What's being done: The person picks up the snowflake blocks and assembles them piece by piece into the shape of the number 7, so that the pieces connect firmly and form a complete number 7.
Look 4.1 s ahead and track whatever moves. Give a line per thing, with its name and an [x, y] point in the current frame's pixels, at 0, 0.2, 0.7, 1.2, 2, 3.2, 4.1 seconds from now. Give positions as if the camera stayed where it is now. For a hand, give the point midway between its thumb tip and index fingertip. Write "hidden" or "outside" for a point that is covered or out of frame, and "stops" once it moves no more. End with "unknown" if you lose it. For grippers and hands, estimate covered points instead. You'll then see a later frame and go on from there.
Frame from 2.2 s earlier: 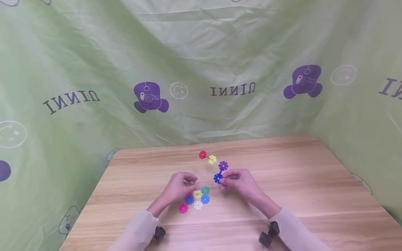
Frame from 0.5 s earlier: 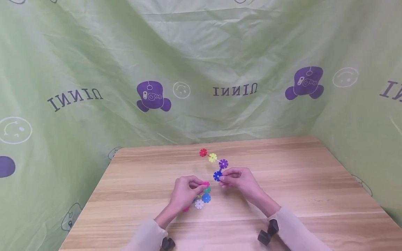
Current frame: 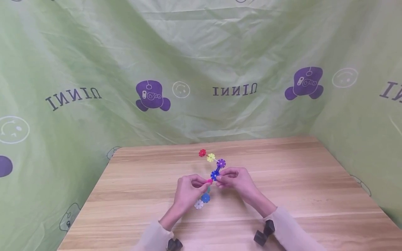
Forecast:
multicolored snowflake block chain: [220, 164] [220, 164] [222, 164] [220, 163] [230, 163] [229, 164] [228, 166]
pink snowflake block: [210, 182] [211, 181] [211, 179] [209, 178] [214, 175] [213, 175] [213, 178]
yellow snowflake block: [198, 195] [198, 195] [198, 195] [198, 195] [198, 195] [200, 187] [208, 185]
left hand: [210, 185] [211, 185] [212, 183] [211, 181] [197, 187] [199, 187] [207, 185]

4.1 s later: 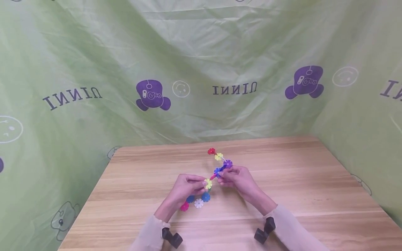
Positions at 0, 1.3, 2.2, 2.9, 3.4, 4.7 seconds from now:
multicolored snowflake block chain: [227, 165] [224, 166] [225, 162] [234, 157] stops
pink snowflake block: [213, 177] [211, 181] [216, 177] [224, 171] stops
yellow snowflake block: [208, 184] [208, 187] [212, 184] [219, 176] stops
right hand: [221, 176] [218, 179] [215, 186] [223, 179] stops

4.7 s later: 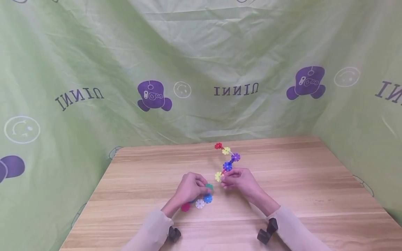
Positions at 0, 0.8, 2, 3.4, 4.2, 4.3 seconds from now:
green snowflake block: [209, 186] [210, 181] [213, 179] stops
left hand: [210, 190] [210, 186] [214, 184] [208, 196] [210, 201] [211, 201]

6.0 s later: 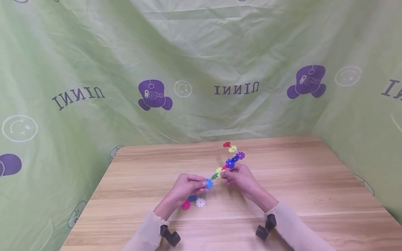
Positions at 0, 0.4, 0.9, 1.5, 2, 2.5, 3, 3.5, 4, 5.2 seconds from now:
blue snowflake block: [192, 198] [192, 198] [192, 198] [192, 198] [192, 198] [192, 198] [192, 198] [192, 198] [193, 195] [198, 187]
left hand: [207, 184] [209, 183] [208, 183] [208, 183] [209, 182] [208, 181] [200, 183] [194, 196] [195, 199] [197, 190]

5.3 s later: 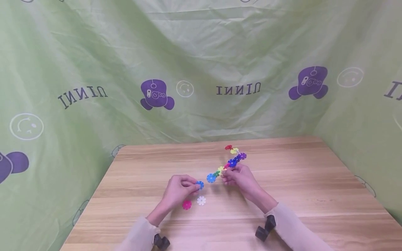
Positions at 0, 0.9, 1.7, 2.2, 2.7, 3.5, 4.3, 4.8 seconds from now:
multicolored snowflake block chain: [239, 158] [240, 159] [240, 157] [238, 152] stops
blue snowflake block: [200, 185] [204, 180] [206, 180] [206, 177] [209, 178] stops
white snowflake block: [201, 201] [201, 201] [201, 201] [201, 201] [201, 201] [201, 200] [202, 190] [205, 185]
left hand: [199, 187] [203, 185] [207, 184] [208, 181] [205, 192] [202, 204] [201, 190] [204, 186]
right hand: [224, 173] [223, 174] [224, 173] [214, 176] [218, 176] stops

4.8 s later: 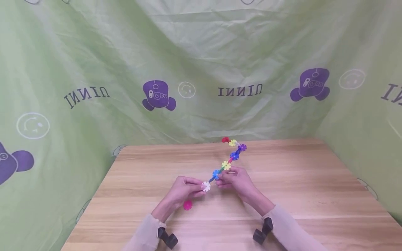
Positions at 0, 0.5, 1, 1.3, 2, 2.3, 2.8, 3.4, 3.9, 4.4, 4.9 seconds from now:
pink snowflake block: [188, 205] [188, 205] [188, 205] [188, 205] [188, 205] [185, 203] [184, 203] [188, 199] [195, 189] [198, 187] [198, 185]
left hand: [204, 187] [206, 186] [204, 184] [203, 185] [188, 196] [185, 203] [185, 207] [188, 200] [196, 193] [199, 191] [200, 191]

